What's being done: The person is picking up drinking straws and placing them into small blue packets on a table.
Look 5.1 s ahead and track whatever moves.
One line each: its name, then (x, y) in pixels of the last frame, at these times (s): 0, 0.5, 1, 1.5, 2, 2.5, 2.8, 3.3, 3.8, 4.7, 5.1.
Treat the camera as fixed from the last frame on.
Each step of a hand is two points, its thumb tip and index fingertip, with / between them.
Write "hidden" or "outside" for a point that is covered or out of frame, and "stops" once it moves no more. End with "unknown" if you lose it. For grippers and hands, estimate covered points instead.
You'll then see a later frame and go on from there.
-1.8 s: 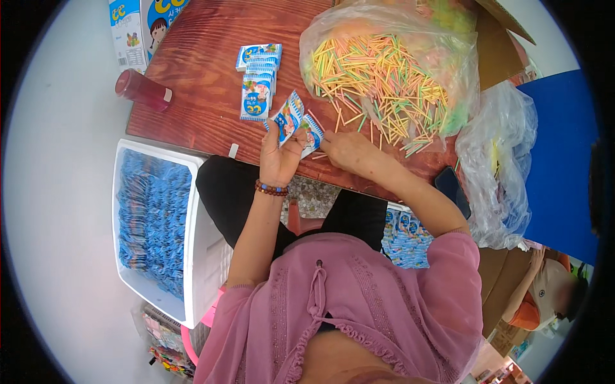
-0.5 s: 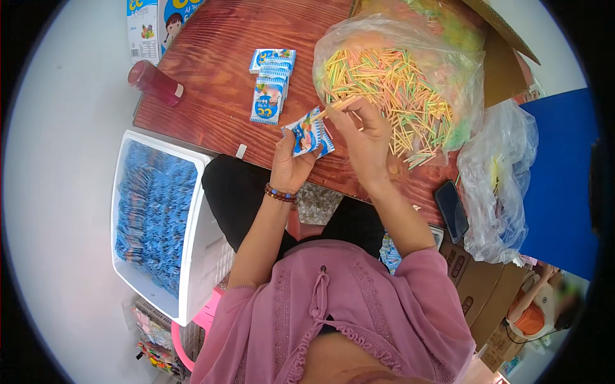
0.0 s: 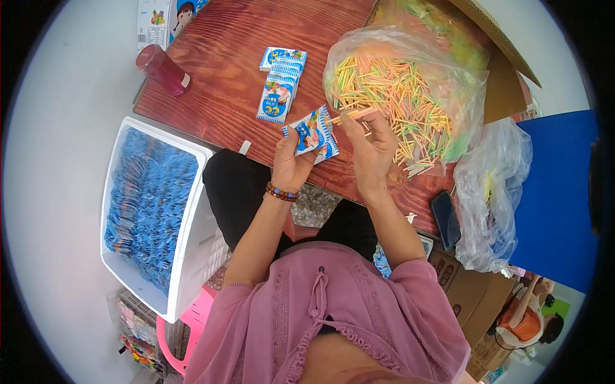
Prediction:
small blue packet: (309, 132) (308, 125) (313, 119) (273, 114) stops
small blue packet: (328, 148) (328, 148) (328, 148) (328, 148) (311, 147) (315, 146) (316, 136) (325, 140) (323, 138) (332, 144) (333, 144)
left hand: (289, 128)/(307, 121) (288, 123)/(305, 117) (292, 123)/(300, 111) (264, 124)/(249, 116) (300, 145)/(290, 135) (302, 138)/(295, 133) (307, 130)/(302, 127) (314, 134)/(315, 132) (306, 128)/(314, 132) (312, 134)/(318, 134) (315, 134)/(320, 132)
right hand: (345, 119)/(347, 114) (332, 122)/(330, 114) (323, 113)/(318, 113) (283, 102)/(288, 107) (323, 138)/(330, 126) (322, 130)/(330, 122) (332, 122)/(333, 122) (336, 133)/(337, 137) (353, 136)/(347, 133) (376, 85)/(382, 75) (381, 83)/(383, 78)

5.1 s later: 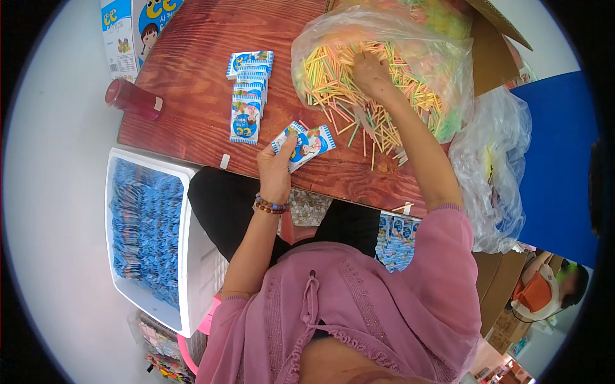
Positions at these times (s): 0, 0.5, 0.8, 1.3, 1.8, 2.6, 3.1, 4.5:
small blue packet: (309, 145) (306, 146) (307, 145) (318, 122) (319, 126) (299, 121) (269, 115) (242, 129)
bunch of colorful straws: (369, 54) (388, 62) (378, 75) (390, 93) (368, 103) (309, 112) hidden hidden
left hand: (291, 137)/(297, 133) (287, 137)/(294, 135) (287, 136)/(294, 133) (298, 116)/(311, 120) (300, 115)/(312, 120) (275, 121)/(297, 107) (253, 122)/(259, 108) (280, 148)/(265, 143)
right hand: (358, 68)/(359, 62) (381, 66)/(378, 59) (372, 79)/(375, 72) (395, 87)/(379, 79) (366, 98)/(354, 86) (320, 102)/(296, 78) (276, 110)/(279, 101) (297, 130)/(302, 122)

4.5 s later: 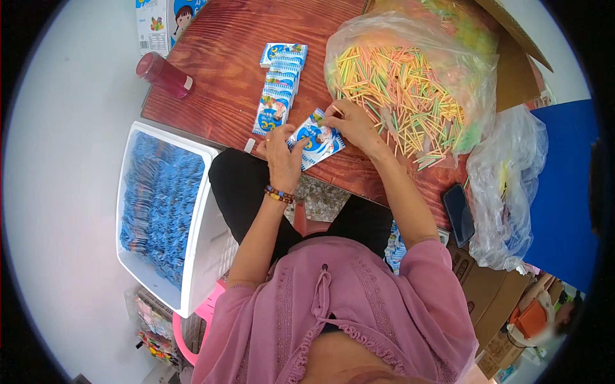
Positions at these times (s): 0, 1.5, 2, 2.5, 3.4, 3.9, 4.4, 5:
small blue packet: (313, 137) (330, 135) (320, 133) (299, 142) (327, 136) stops
bunch of colorful straws: hidden hidden hidden hidden hidden (393, 52) (408, 61) (411, 90)
left hand: (306, 139)/(292, 133) (318, 127)/(318, 129) (306, 124)/(313, 125) (278, 139)/(285, 135) (307, 129)/(316, 131) (311, 131)/(319, 131) (307, 131)/(315, 132) (307, 131)/(313, 129)
right hand: (324, 124)/(329, 117) (343, 126)/(341, 124) (356, 125)/(350, 123) (343, 124)/(349, 120) (386, 72)/(389, 70) (378, 62)/(381, 59) (401, 68)/(402, 64) (402, 91)/(405, 86)

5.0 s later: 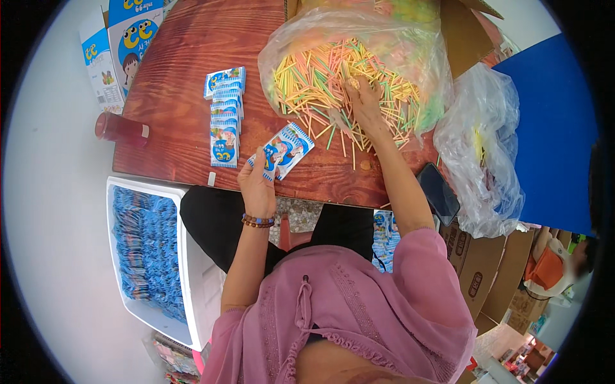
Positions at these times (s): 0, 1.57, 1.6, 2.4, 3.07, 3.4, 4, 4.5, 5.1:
small blue packet: (270, 156) (275, 143) (276, 143) (262, 147) (226, 150) stops
small blue packet: (288, 148) (288, 148) (288, 148) (288, 148) (288, 148) (288, 148) (286, 147) (289, 145) (283, 128)
bunch of colorful straws: (357, 82) (318, 106) (319, 107) (273, 137) hidden hidden hidden hidden hidden
left hand: (259, 153)/(265, 150) (258, 139)/(272, 135) (258, 139)/(271, 135) (243, 148)/(256, 134) (221, 159)/(218, 154) (238, 162)/(211, 156) (277, 147)/(266, 142) (270, 143)/(263, 141) (278, 135)/(274, 128)
right hand: (348, 86)/(351, 79) (333, 95)/(318, 93) (333, 96)/(318, 94) (284, 119)/(253, 104) (236, 135)/(243, 145) (245, 125)/(250, 133) (309, 109)/(311, 98) (298, 123)/(297, 118) (310, 115)/(305, 112)

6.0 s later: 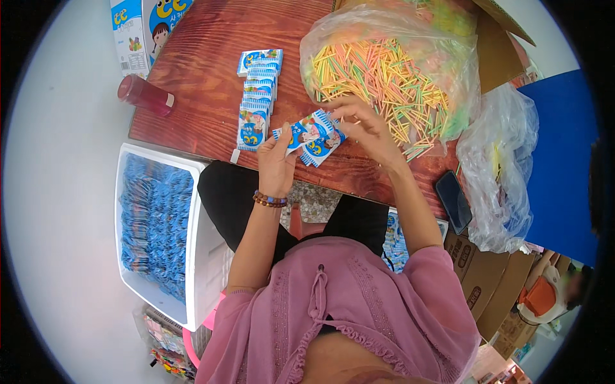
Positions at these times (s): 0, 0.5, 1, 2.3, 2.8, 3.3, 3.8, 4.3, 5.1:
small blue packet: (304, 132) (308, 139) (308, 136) (307, 137) (319, 121) (315, 124) (315, 122) (297, 124) (269, 131)
bunch of colorful straws: hidden hidden hidden (376, 76) (370, 90) (354, 97) (339, 100) (310, 107) hidden
left hand: (285, 127)/(293, 129) (295, 134)/(303, 138) (297, 131)/(305, 136) (296, 133)/(303, 135) (299, 119)/(310, 125) (296, 121)/(309, 123) (295, 120)/(311, 115) (281, 125)/(298, 116) (266, 134)/(266, 125)
right hand: (340, 124)/(333, 117) (359, 91)/(368, 82) (362, 89)/(366, 83) (374, 75)/(371, 74) (386, 76)/(382, 72) (371, 87)/(364, 79) (345, 99)/(331, 96) (321, 98)/(300, 89) (279, 120)/(279, 123)

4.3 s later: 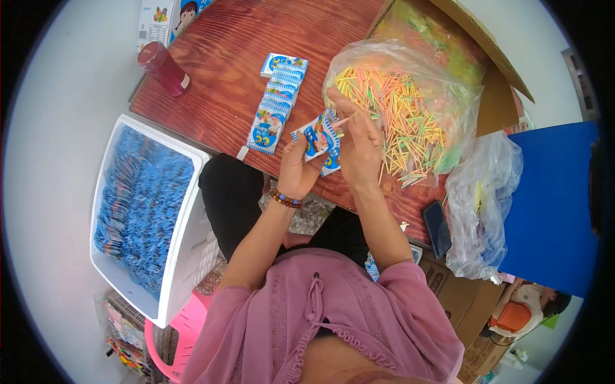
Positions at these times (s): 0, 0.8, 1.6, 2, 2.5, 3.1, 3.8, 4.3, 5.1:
small blue packet: (317, 134) (289, 134) (264, 136) stops
small blue packet: (331, 158) (331, 158) (327, 152) (326, 153) (321, 152) (311, 149) stops
left hand: (300, 132)/(318, 127) (283, 137)/(284, 129) (321, 156)/(305, 140) (322, 149)/(313, 142) (322, 144)/(319, 143) (311, 141)/(314, 142) (312, 145)/(319, 153) (316, 149)/(321, 156) (316, 149)/(321, 156)
right hand: (354, 116)/(336, 102) (301, 127)/(299, 129) (362, 100)/(362, 99) (356, 126)/(356, 115) (343, 142)/(342, 142) (342, 149)/(341, 155) (366, 134)/(362, 133) (370, 86)/(377, 83) (377, 83)/(381, 79)

